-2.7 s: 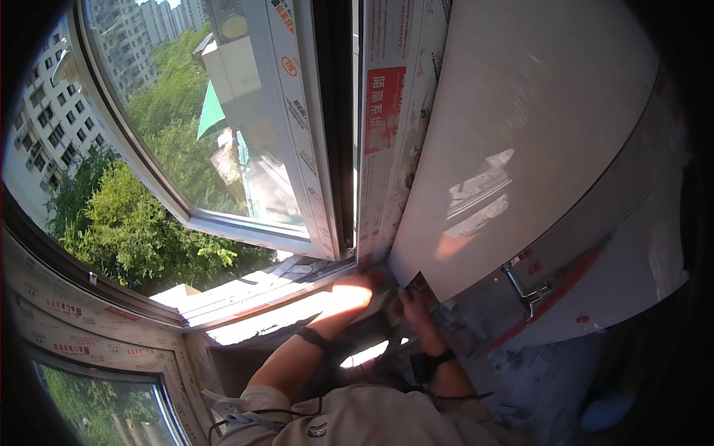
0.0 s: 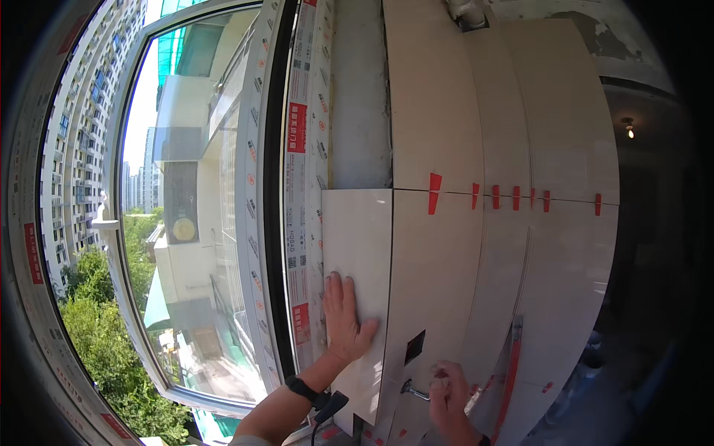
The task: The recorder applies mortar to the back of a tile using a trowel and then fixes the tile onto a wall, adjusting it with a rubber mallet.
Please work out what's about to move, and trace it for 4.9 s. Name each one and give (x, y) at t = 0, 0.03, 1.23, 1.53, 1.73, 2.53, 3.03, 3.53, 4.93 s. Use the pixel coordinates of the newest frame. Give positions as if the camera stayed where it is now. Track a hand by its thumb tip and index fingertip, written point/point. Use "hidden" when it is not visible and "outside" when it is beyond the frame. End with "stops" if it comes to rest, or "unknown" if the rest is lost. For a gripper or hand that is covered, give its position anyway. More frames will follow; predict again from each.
narrow beige notched tile: (357, 299) (358, 300) (352, 297) (356, 301) (352, 302) (361, 310) (364, 312) hidden (337, 303)
left hand: (376, 314)/(344, 277) (372, 313)/(342, 275) (367, 257)/(346, 217) (369, 257)/(347, 217) (368, 288)/(348, 247) (368, 356)/(346, 323) (366, 361)/(344, 324) unknown
right hand: (435, 387)/(443, 370) (427, 377)/(438, 357) (373, 354)/(398, 329) (377, 356)/(398, 331) (381, 355)/(398, 328) (387, 352)/(402, 323) (385, 352)/(401, 322) (382, 353)/(396, 323) (382, 354)/(387, 326)

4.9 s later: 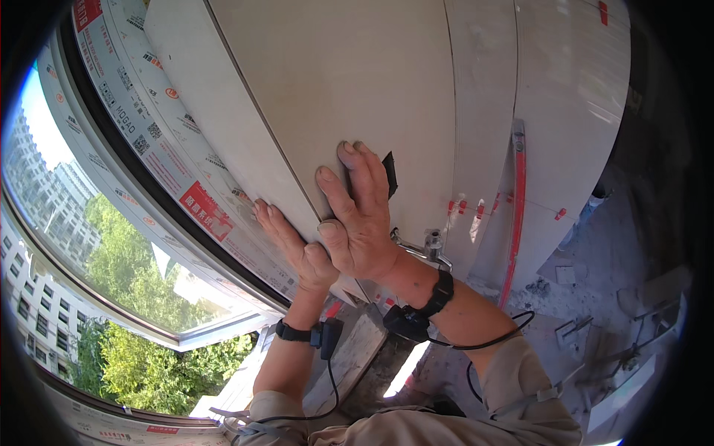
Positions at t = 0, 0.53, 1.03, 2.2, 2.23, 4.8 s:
narrow beige notched tile: (245, 156) (252, 154) (249, 143) (263, 149) (260, 149) hidden
left hand: (314, 236)/(270, 200) (286, 241)/(241, 203) (285, 182)/(241, 144) (336, 219)/(263, 174) (341, 222)/(264, 175) unknown
right hand: (327, 221)/(320, 169) (327, 218)/(326, 167) (301, 194)/(306, 137) (446, 253)/(438, 222) (451, 255)/(443, 226) (484, 381)/(488, 385)

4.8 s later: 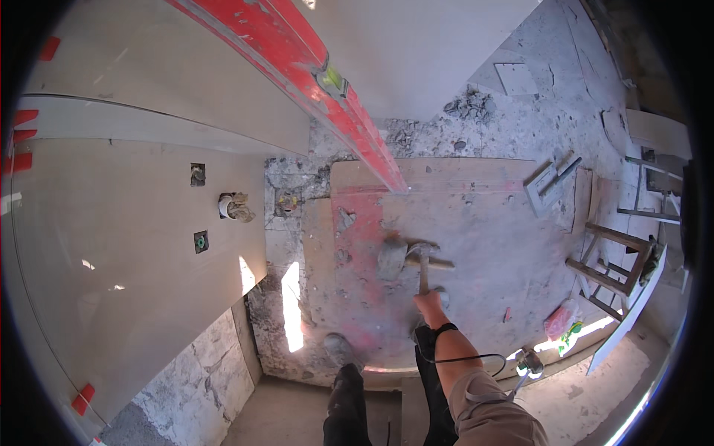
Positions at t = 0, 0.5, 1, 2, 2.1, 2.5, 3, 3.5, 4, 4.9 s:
gray rubber mallet: (398, 260) (401, 259) (399, 295) outside outside outside (102, 437) outside hidden hidden
claw hammer: (424, 265) (435, 229) (435, 229) (435, 229) (435, 229) (435, 229) (435, 229) (435, 229) (435, 229) hidden
right hand: (416, 294)/(426, 292) (415, 270)/(417, 259) (401, 320)/(407, 325) outside unknown

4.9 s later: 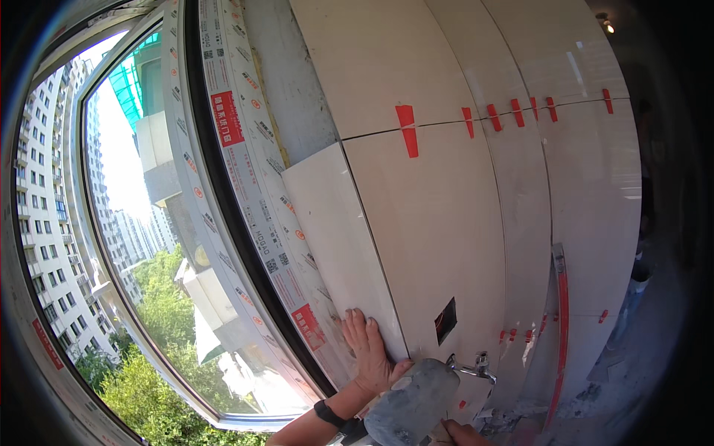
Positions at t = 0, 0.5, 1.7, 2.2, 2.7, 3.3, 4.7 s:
narrow beige notched tile: (346, 265) (347, 259) (355, 271) (354, 275) (360, 280) (385, 316) (363, 290)
gray rubber mallet: (416, 407) (270, 298) (319, 268) (316, 275) (473, 355) (563, 364) (547, 344)
left hand: (407, 352)/(370, 313) (420, 314)/(359, 281) (426, 316)/(365, 284) (426, 319)/(368, 286) (399, 311)/(356, 274) (373, 222)/(327, 185) (394, 220)/(352, 181)
right hand: (431, 445)/(434, 436) (306, 370)/(309, 342) (334, 331)/(344, 291) (339, 337)/(345, 295) (485, 402)/(476, 377) (564, 397)/(558, 383) (541, 388)/(543, 380)

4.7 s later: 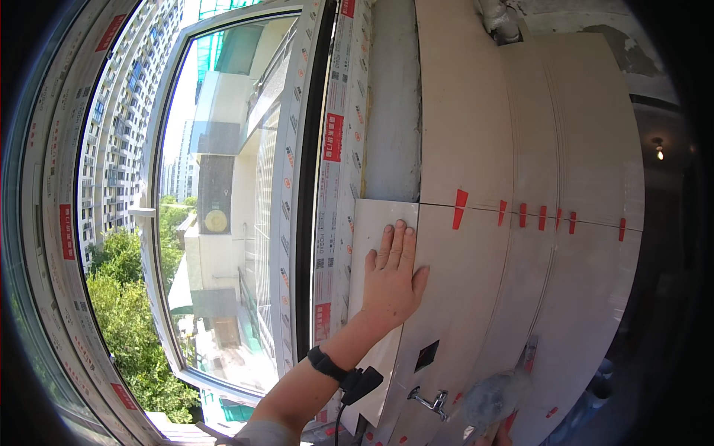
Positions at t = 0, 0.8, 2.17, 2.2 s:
left hand: (423, 266)/(406, 228) (423, 228)/(414, 203) (397, 350)/(379, 314) (396, 357)/(380, 322)
right hand: (478, 438)/(482, 432) outside/(487, 433) outside outside

